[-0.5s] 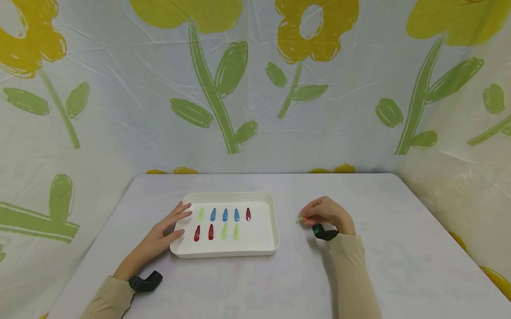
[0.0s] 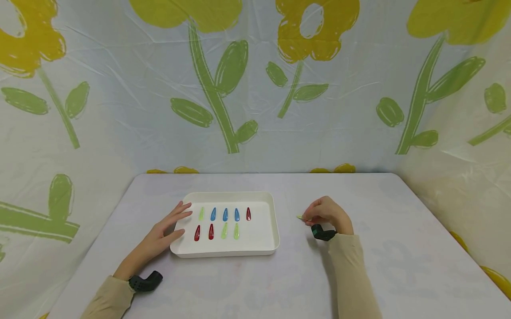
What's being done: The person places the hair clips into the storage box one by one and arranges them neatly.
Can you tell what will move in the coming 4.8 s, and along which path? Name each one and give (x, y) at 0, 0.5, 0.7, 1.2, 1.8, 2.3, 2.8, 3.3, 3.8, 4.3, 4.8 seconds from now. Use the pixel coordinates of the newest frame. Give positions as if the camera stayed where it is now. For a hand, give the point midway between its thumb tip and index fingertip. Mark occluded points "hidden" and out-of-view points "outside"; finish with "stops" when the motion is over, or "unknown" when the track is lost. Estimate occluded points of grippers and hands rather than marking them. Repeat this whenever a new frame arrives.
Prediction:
light green hair clip: (302, 218) (303, 221) (303, 221) (300, 220) (298, 217) (294, 216) (292, 217) (290, 216) (289, 214) (285, 208) (274, 205)
right hand: (306, 218) (305, 221) (304, 221) (302, 218) (300, 216) (297, 215) (294, 216) (292, 216) (290, 213) (285, 207) (275, 204)

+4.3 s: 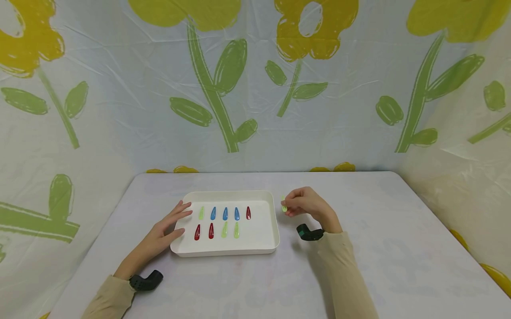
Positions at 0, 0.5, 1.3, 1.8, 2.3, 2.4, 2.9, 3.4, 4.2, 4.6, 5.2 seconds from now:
light green hair clip: (284, 207) (274, 204) (259, 209) (255, 217) (251, 221) (250, 222) (250, 225) (244, 230) stops
right hand: (285, 206) (275, 203) (260, 211) (256, 218) (252, 222) (251, 223) (251, 225) (246, 230) (250, 230) (251, 231) (251, 224)

